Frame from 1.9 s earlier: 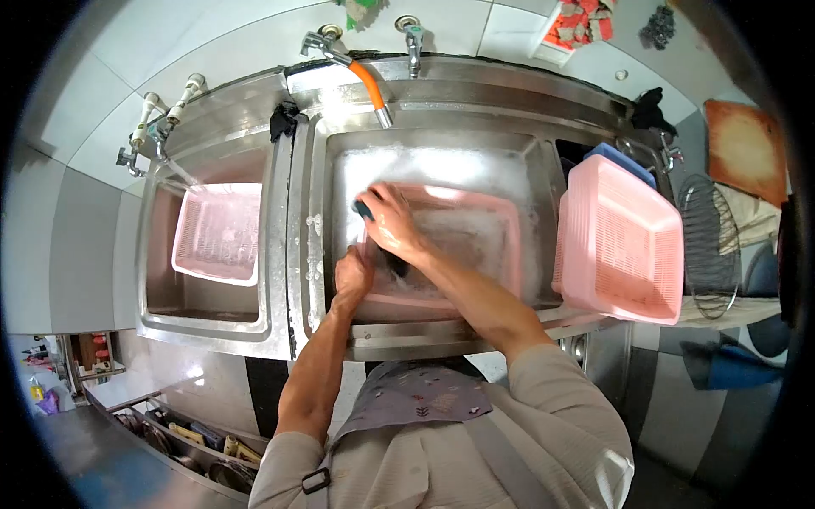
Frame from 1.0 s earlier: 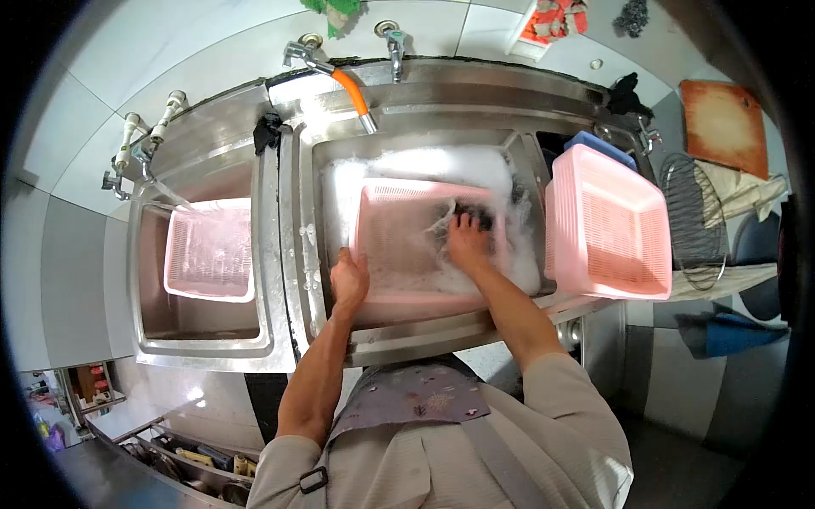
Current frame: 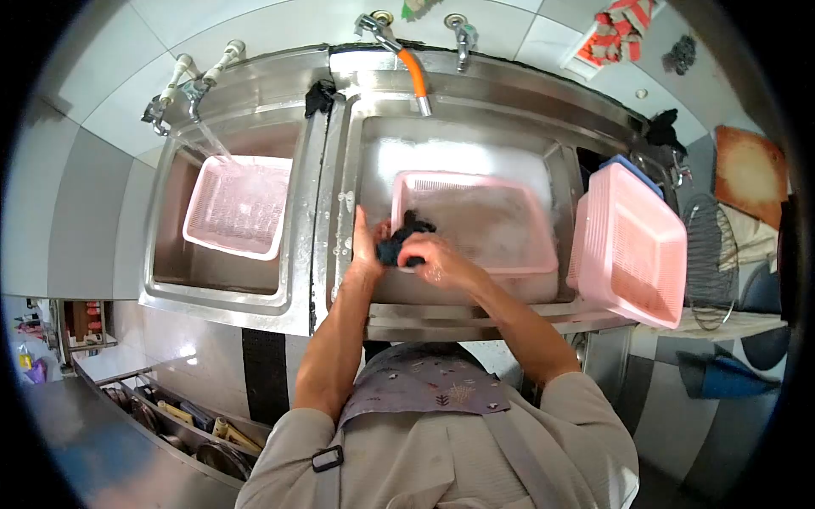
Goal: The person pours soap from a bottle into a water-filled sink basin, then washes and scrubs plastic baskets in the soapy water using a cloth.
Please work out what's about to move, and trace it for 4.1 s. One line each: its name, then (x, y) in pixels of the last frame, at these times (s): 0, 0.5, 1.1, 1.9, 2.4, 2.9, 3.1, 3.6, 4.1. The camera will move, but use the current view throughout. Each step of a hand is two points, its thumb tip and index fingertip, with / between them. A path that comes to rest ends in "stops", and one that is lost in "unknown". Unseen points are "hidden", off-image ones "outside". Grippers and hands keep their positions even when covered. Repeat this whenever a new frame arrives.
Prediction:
pink plastic basket: (471, 225) (457, 227) (455, 225) (454, 224) (463, 220) (454, 223) (457, 224) (456, 208) (475, 179)
dark scrubbing cloth: (402, 242) (437, 252) (461, 264) (496, 270) (406, 225) (483, 224) (465, 245) (417, 250) (523, 227)
left hand: (357, 209)/(397, 218) (399, 232)/(392, 226) (390, 219)/(384, 224) (387, 225)/(384, 226) (395, 228)/(389, 234) (390, 224)/(386, 229) (391, 222)/(387, 228) (393, 210)/(393, 213) (404, 198)/(387, 212)
right hand: (418, 269)/(404, 261) (451, 241)/(463, 215) (469, 263)/(463, 257) (509, 270)/(512, 269) (414, 243)/(404, 220) (489, 225)/(483, 213) (468, 251)/(476, 242) (428, 253)/(428, 220) (524, 235)/(529, 215)

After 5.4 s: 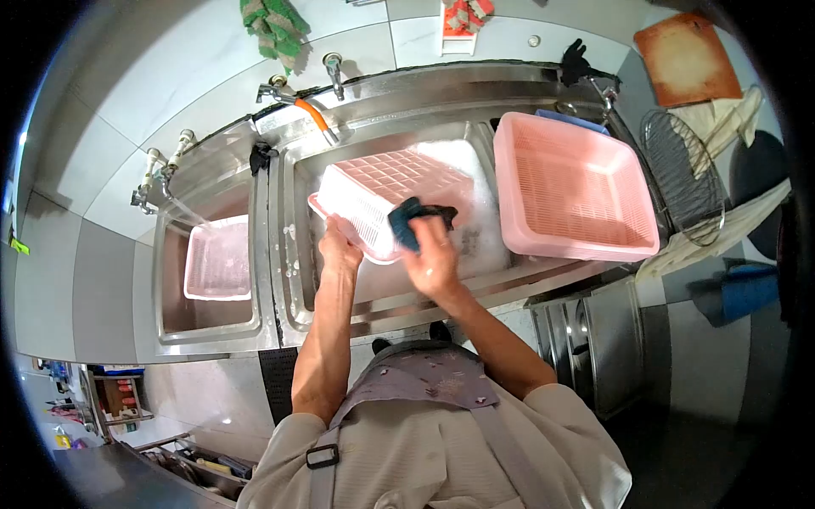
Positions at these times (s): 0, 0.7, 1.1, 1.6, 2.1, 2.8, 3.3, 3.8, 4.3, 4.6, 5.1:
pink plastic basket: (392, 201) (361, 223) (369, 224) (365, 231) (361, 215) (363, 218) (354, 227) (379, 222) (397, 226) (396, 230) (400, 224)
dark scrubbing cloth: (414, 219) (443, 192) (365, 206) (450, 197) (317, 149) (374, 178) (451, 238) (456, 253) hidden hidden hidden
left hand: (329, 217)/(339, 211) (300, 239)/(316, 243) (308, 236)/(323, 240) (300, 238)/(313, 251) (305, 213)/(320, 225) (310, 213)/(321, 224) (289, 232)/(301, 244) (312, 221)/(331, 221) (353, 243)/(354, 250) (354, 258)/(353, 262) (358, 252)/(350, 250)
right hand: (412, 247)/(414, 222) (442, 201)/(453, 192) (363, 224)/(370, 210) (460, 197)/(473, 195) (339, 168)/(337, 149) (361, 154)/(353, 145) (431, 206)/(433, 205) (435, 183)/(437, 193) (432, 195)/(441, 200) (430, 207)/(443, 208) (436, 200)/(447, 193)

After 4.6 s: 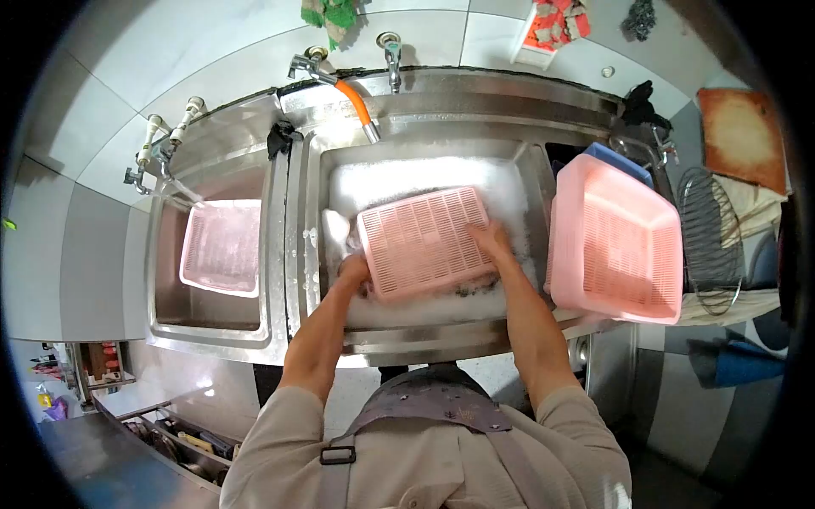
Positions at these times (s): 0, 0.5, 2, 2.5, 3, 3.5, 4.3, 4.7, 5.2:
pink plastic basket: (424, 242) (430, 239) (415, 245) (435, 248) (427, 247) (442, 219) (384, 223) (343, 189) (321, 171)
left hand: (372, 262)/(369, 265) (380, 260)/(369, 254) (360, 272)/(347, 244) (367, 267)/(357, 251) (372, 266)/(355, 250) (388, 278)/(386, 277) (376, 278)/(378, 271) (365, 284)/(362, 265) (365, 299)/(360, 289)
right hand: (469, 228)/(479, 228) (478, 225)/(488, 216) (481, 245)/(492, 239) (492, 243)/(499, 239) (492, 238)/(503, 233) (485, 200)/(484, 177) (467, 265)/(461, 266) (419, 253)/(418, 264) (412, 206)/(421, 225)

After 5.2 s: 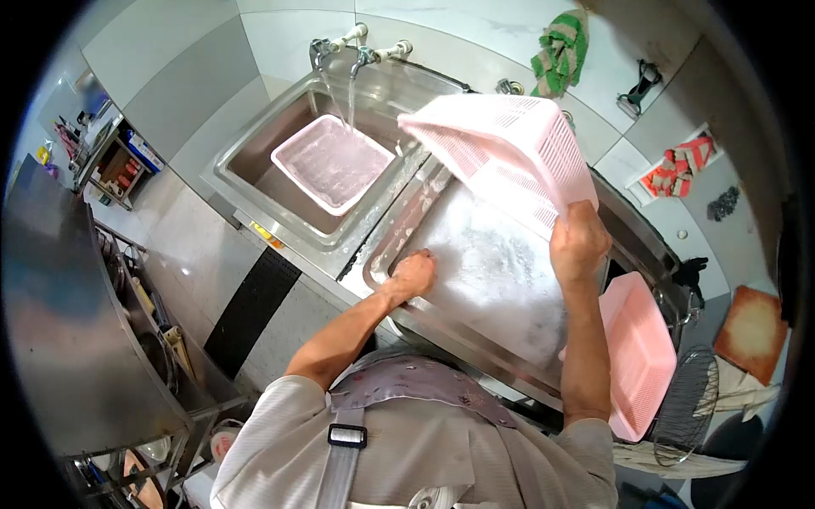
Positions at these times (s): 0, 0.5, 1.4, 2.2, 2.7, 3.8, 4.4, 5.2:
pink plastic basket: (507, 159) (525, 193) (387, 159) (332, 159) stops
pink plastic basket: (638, 354) (638, 354) (638, 354) (638, 354) (638, 354) (632, 364) (640, 268) (498, 236)
left hand: (432, 275)/(430, 266) (400, 204)/(388, 183) (406, 280)/(405, 269) (408, 278)/(417, 270) (413, 286)/(414, 281) (612, 330)/(592, 325) (568, 239)/(566, 241) (432, 241)/(427, 227)
right hand: (566, 209)/(568, 221) (590, 235)/(593, 230) (434, 170)/(446, 164) (359, 187)/(365, 187) (427, 216)/(431, 206) (653, 418)/(656, 422) (702, 343)/(708, 339) (569, 258)/(591, 251)

